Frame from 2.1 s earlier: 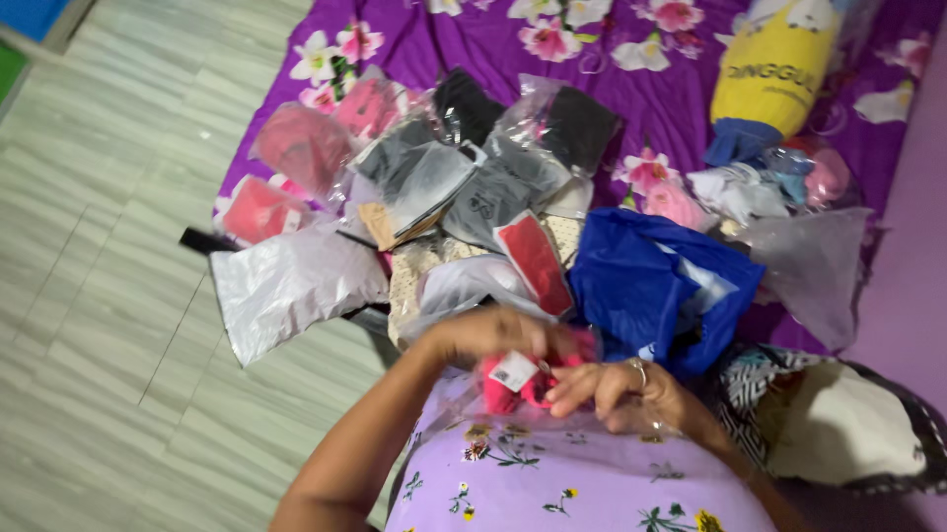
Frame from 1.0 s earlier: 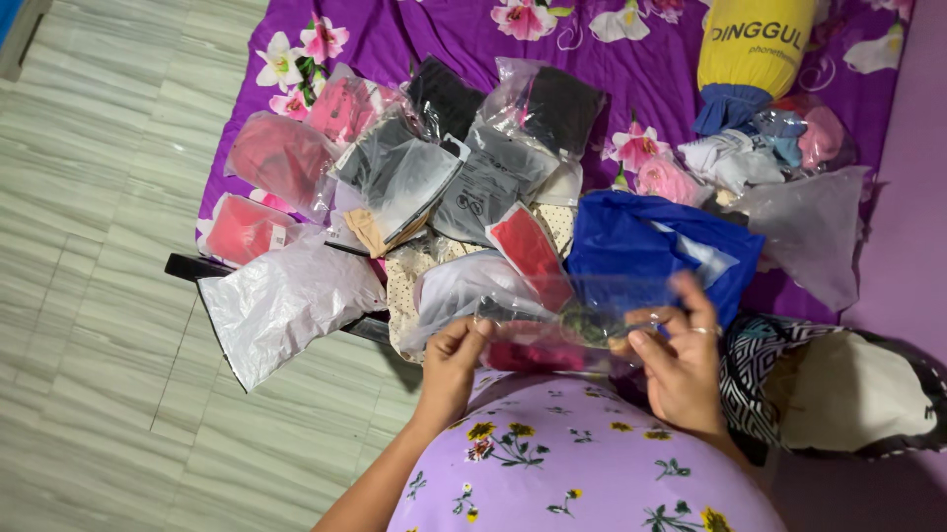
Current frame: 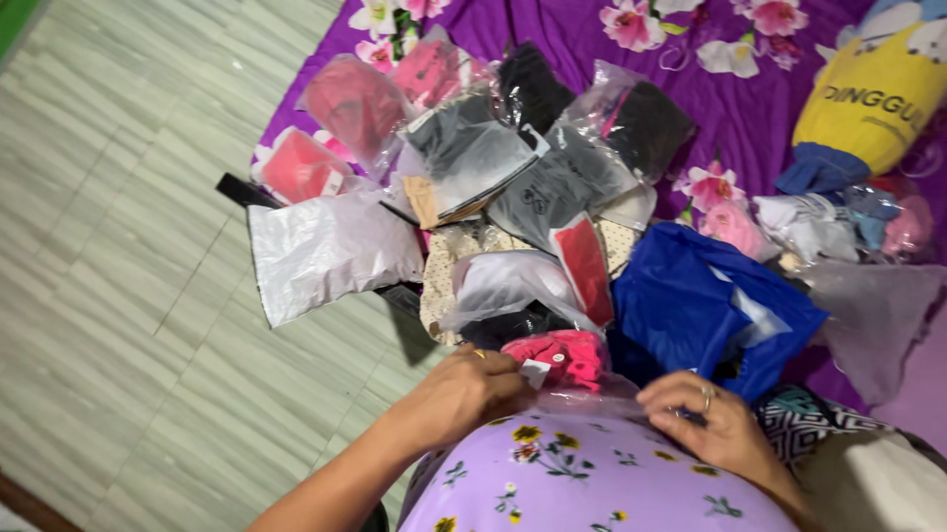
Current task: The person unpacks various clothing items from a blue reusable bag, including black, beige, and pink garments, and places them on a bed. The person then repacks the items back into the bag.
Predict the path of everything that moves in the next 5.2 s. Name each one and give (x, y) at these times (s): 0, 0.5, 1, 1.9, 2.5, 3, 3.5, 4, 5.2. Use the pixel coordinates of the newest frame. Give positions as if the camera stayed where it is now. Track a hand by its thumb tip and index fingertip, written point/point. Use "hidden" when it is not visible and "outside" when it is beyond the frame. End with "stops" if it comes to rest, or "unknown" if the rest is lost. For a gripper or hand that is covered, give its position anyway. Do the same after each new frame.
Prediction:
hot pink garment in clear bag: (562, 366) (513, 168) (521, 202) stops
coral red zip pouch: (583, 269) (583, 263) (634, 209) (578, 225) (544, 294) (530, 308) (552, 287) (497, 376) (497, 376)
folded beige garment: (423, 201) (423, 201) (423, 201) (411, 196) (373, 185) (357, 299) (478, 371) (548, 364) (579, 366)
left hand: (520, 410)/(523, 398) (497, 194)/(499, 193) (504, 238)/(503, 237) (437, 233)/(441, 253) (368, 240)/(381, 222) (340, 331)/(372, 270) (481, 376)/(508, 343) (468, 278)/(470, 262) (563, 308)/(569, 300)
right hand: (654, 419)/(655, 412) (566, 303)/(563, 290) (680, 292)/(663, 270) (612, 290)/(599, 260) (587, 356)/(554, 330) (541, 356)/(532, 329) (553, 357)/(527, 287) (565, 335)/(574, 295) (621, 306)/(592, 294)

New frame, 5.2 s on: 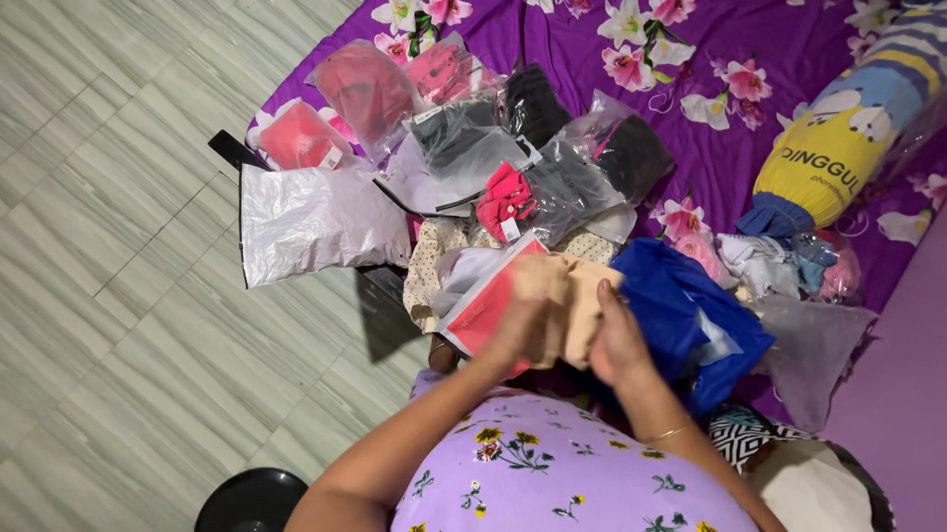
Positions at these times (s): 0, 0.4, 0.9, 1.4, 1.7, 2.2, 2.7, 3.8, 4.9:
coral red zip pouch: (488, 303) (520, 292) (530, 272) (524, 270) (505, 268) (564, 319) (585, 349) (612, 345) (593, 264)
folded beige garment: (567, 307) (642, 323) (627, 366) (599, 360) (574, 352) (615, 361) (639, 372) (584, 371) (571, 351)
left hand: (542, 293)/(547, 289) (565, 287)/(572, 286) (523, 297)/(527, 275) (469, 258)/(484, 230) (453, 259)/(455, 239) (512, 290)/(512, 273) (526, 313)/(526, 303) (541, 345)/(537, 343) (510, 303)/(527, 272)
right hand: (598, 288)/(572, 278) (649, 328)/(647, 304) (638, 372)/(634, 342) (644, 348)/(582, 316) (595, 366)/(569, 327) (635, 366)/(611, 338) (660, 388)/(636, 341) (610, 383)/(582, 342) (585, 355)/(563, 324)

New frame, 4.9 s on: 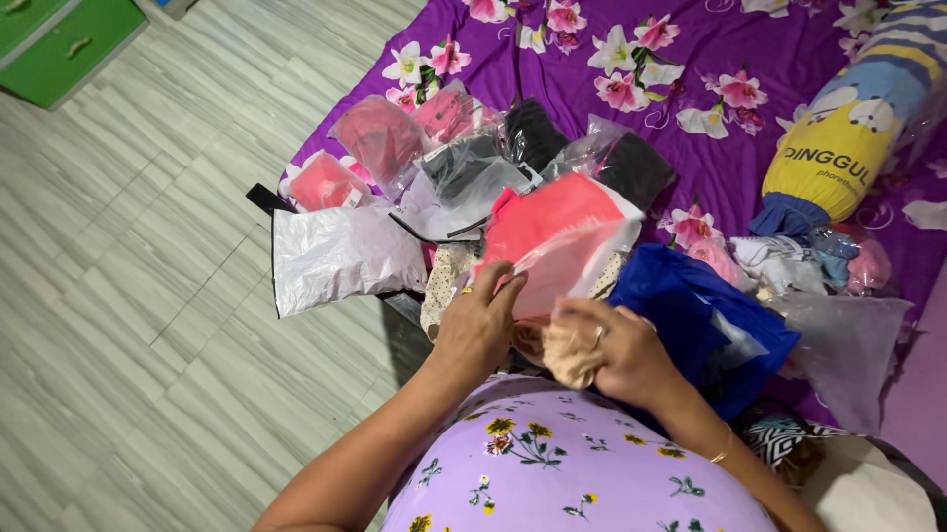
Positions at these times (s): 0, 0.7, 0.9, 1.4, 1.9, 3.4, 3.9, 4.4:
coral red zip pouch: (555, 239) (549, 237) (550, 252) (557, 283) (550, 304) (558, 313) (554, 299) (554, 319)
folded beige garment: (571, 352) (596, 314) (599, 308) (542, 281) (551, 314) hidden hidden hidden
left hand: (508, 308)/(522, 277) (540, 328)/(573, 289) (555, 338)/(584, 297) (510, 284)/(548, 252) (489, 315)/(534, 304) (548, 313)/(540, 310) (495, 268)/(486, 281) (469, 309)/(482, 331)
right hand: (585, 356)/(561, 325) (605, 288)/(597, 272) (602, 283)/(601, 268) (585, 302)/(572, 283) (604, 345)/(603, 335) (560, 310)/(563, 297) (610, 313)/(612, 304) (618, 305)/(615, 291)

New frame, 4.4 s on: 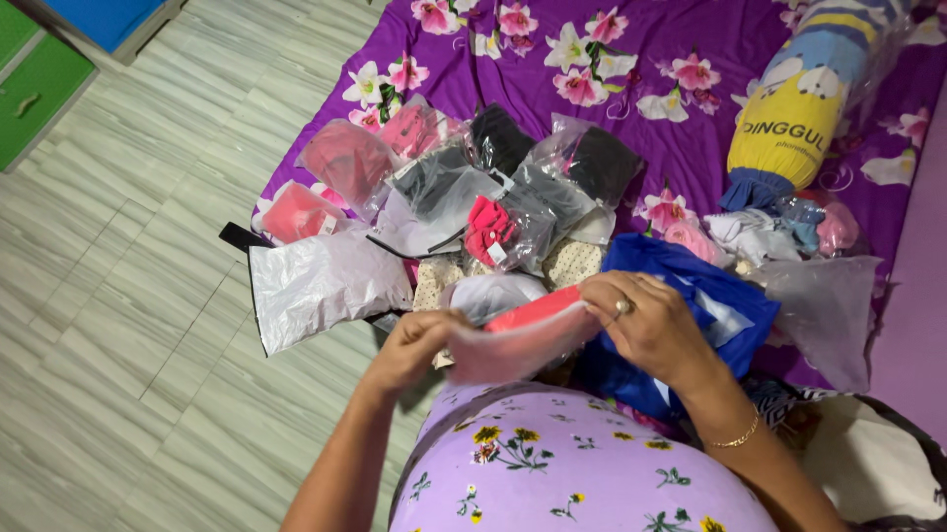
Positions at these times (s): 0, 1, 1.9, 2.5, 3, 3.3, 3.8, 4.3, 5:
coral red zip pouch: (521, 334) (554, 299) (531, 309) (401, 238) (418, 220) stops
blue reusable bag: (695, 310) (695, 310) (695, 310) (695, 310) (714, 287) (710, 316) (738, 287) (725, 288) (722, 290)
white garment in frosted printed bag: hidden hidden hidden (711, 317) (711, 317) (711, 317) (724, 325) (721, 317) outside
left hand: (447, 329)/(465, 349) (498, 282)/(498, 247) (494, 298)/(506, 303) (447, 240)/(444, 230) (657, 324)/(657, 299) (620, 352)/(616, 327) (609, 322)/(612, 288) stops
right hand: (591, 305)/(586, 293) (578, 299)/(580, 292) (642, 355)/(659, 320) (653, 407)/(667, 395) (607, 373)/(619, 346) (599, 421)/(579, 404) (662, 345)/(665, 338) (760, 338)/(751, 326) outside

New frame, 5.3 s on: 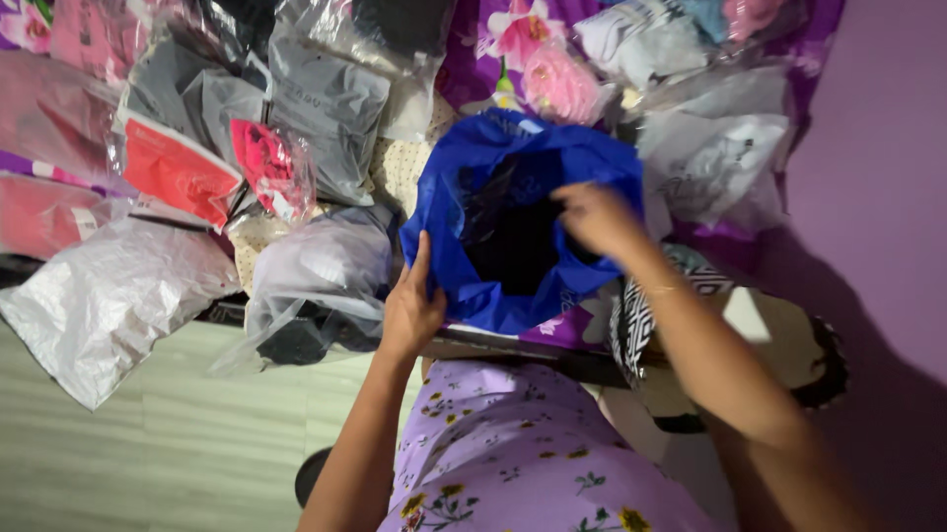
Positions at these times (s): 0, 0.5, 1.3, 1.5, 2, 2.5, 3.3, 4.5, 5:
blue reusable bag: (521, 222) (543, 208) (511, 242) (503, 288) (461, 356) stops
black garment in large clear bag: (496, 199) (500, 201) (605, 272) (580, 404) outside outside outside outside outside
left hand: (438, 289)/(420, 227) (453, 277)/(442, 210) (457, 277)/(431, 224) (473, 283)/(455, 254) (386, 339)/(448, 333) (362, 466)/(460, 422) (263, 467)/(350, 454) (364, 388)/(367, 307) (405, 515)/(373, 371)
right hand: (573, 217)/(565, 195) (502, 174)/(496, 151) (677, 275)/(763, 192) (699, 341)/(734, 268) outside (750, 466)/(606, 370) (707, 468)/(642, 359) (505, 381)/(516, 335) (512, 394)/(536, 318)

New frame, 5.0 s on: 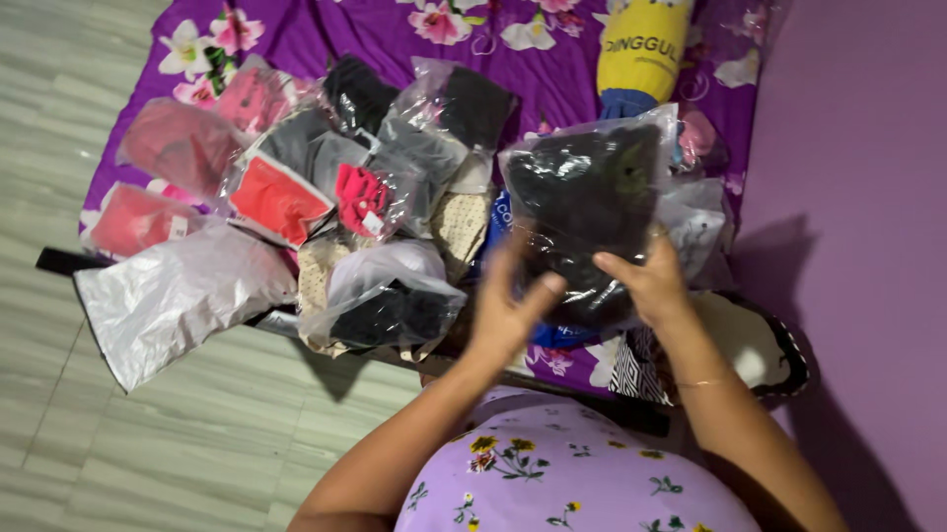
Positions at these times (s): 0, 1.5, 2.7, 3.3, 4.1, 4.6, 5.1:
blue reusable bag: (547, 288) (568, 247) (585, 268) (583, 283) (616, 273) (615, 280) (607, 284)
black garment in large clear bag: (584, 214) (791, 369) (587, 305) (574, 333) (596, 322) stops
left hand: (546, 276)/(514, 217) (528, 259)/(510, 263) (519, 373)/(506, 333) (508, 379)/(470, 325) (529, 330)/(490, 269) (542, 337)/(511, 280) (534, 326)/(513, 266)
right hand: (596, 257)/(613, 211) (799, 387)/(815, 363) (588, 304)/(603, 282) (579, 246)/(604, 237) (649, 285)/(674, 277) (634, 299)/(646, 281) (633, 313)/(648, 308)

